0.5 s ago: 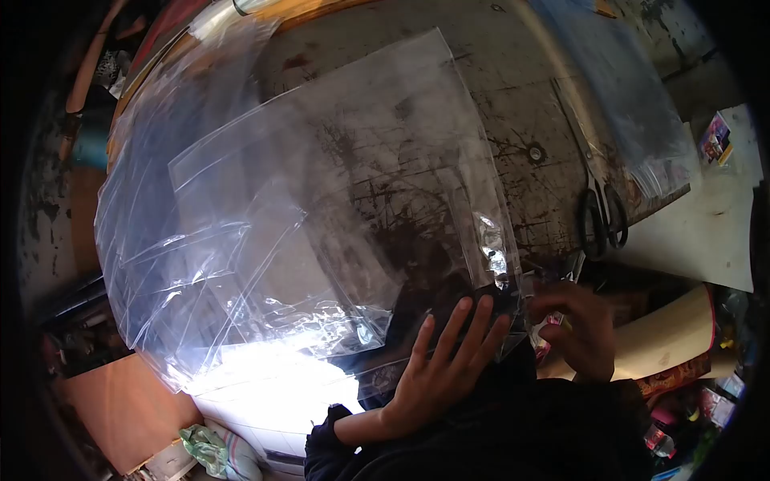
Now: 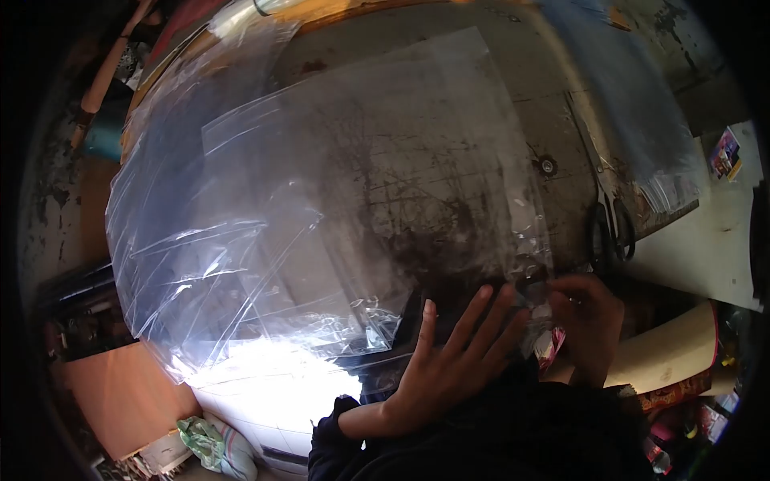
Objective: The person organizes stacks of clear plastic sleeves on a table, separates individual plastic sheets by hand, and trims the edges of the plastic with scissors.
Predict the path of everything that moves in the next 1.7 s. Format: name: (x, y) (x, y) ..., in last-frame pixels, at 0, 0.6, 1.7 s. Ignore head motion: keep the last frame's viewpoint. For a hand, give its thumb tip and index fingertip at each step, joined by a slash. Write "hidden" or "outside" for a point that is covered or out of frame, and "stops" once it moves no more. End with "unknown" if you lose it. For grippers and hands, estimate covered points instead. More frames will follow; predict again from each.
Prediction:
clear plastic sleeve: (385, 198) (378, 210) (419, 204)
left hand: (505, 362)/(515, 311) (344, 362)/(299, 331) (447, 371)/(383, 295)
right hand: (551, 301)/(553, 287) (467, 318)/(495, 259) (431, 333)/(420, 323)

